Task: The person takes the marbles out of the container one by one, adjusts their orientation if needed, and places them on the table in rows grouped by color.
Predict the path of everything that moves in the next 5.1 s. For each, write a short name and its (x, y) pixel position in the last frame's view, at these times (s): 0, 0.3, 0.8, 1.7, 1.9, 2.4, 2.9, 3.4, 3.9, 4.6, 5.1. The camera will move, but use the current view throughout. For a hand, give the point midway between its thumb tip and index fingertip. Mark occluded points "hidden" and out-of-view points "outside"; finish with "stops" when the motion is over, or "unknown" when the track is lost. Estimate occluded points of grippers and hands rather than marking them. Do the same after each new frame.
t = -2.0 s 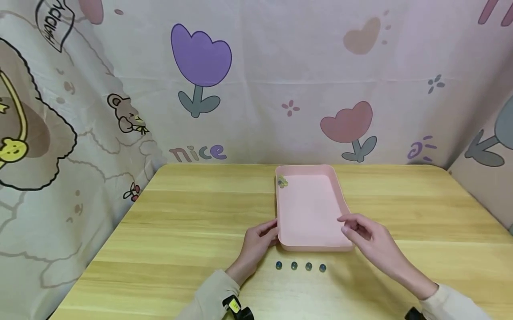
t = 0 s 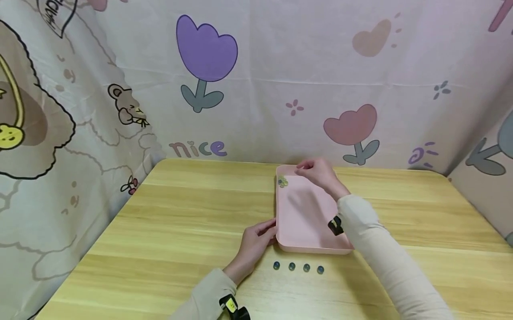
dark blue glass marble: (281, 182) (281, 182) (281, 182) hidden hidden (283, 177) (288, 167) (289, 170) (295, 179) (304, 186) (310, 194)
right hand: (293, 171) (282, 175) (278, 179) (275, 186) (275, 183) (280, 177) (285, 169) (286, 172) (292, 182) (299, 189) (307, 198)

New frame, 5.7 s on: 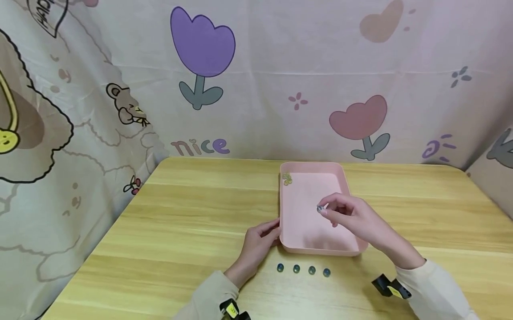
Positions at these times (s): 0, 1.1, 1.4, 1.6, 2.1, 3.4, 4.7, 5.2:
dark blue glass marble: (320, 209) (333, 232) (338, 238) (341, 243) (342, 248) (344, 275) stops
right hand: (317, 213) (331, 236) (337, 242) (340, 247) (342, 253) (341, 281) (337, 280) (337, 279)

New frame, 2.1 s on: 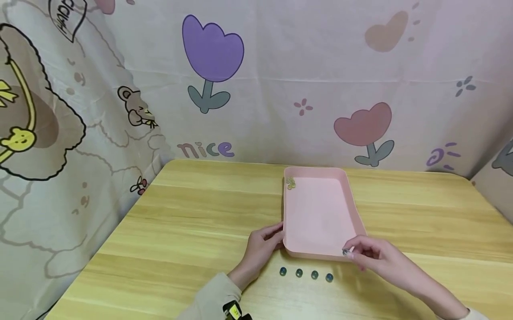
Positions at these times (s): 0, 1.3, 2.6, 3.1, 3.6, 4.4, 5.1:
dark blue glass marble: (345, 252) (347, 278) stops
right hand: (345, 257) (344, 285) (340, 284) (339, 283) (340, 283) (340, 281) (374, 271)

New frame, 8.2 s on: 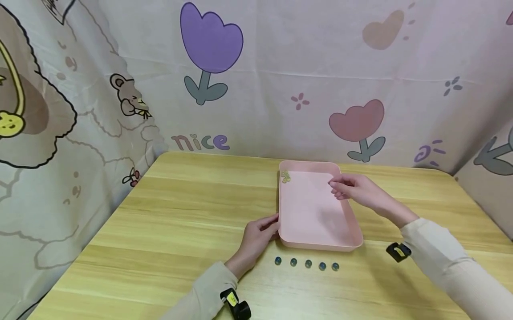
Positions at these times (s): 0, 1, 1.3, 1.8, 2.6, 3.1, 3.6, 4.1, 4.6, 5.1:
right hand: (327, 187) (292, 166) (288, 171) (285, 177) (282, 183) (279, 185) (279, 183) (281, 181) stops

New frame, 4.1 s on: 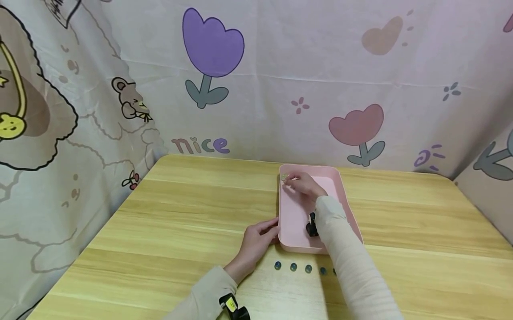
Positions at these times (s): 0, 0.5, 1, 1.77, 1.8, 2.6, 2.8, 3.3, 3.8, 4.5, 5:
yellow glass marble: hidden hidden hidden (289, 177) (289, 177) (294, 166) (294, 164) (295, 164) (305, 169) (304, 176) (303, 181)
right hand: (281, 184) (283, 183) (283, 183) (286, 179) (285, 178) (291, 168) (290, 167) (291, 166) (301, 173) (301, 179) (300, 186)

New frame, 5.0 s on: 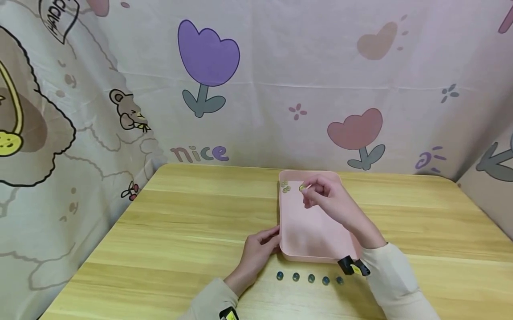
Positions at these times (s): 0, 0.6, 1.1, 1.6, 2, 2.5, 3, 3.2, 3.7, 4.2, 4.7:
yellow glass marble: (302, 188) (301, 203) (300, 220) (294, 234) (293, 246) (288, 272) (284, 295) stops
right hand: (299, 193) (296, 208) (296, 227) (288, 237) (288, 251) (284, 278) (281, 303) (281, 304) (275, 303) stops

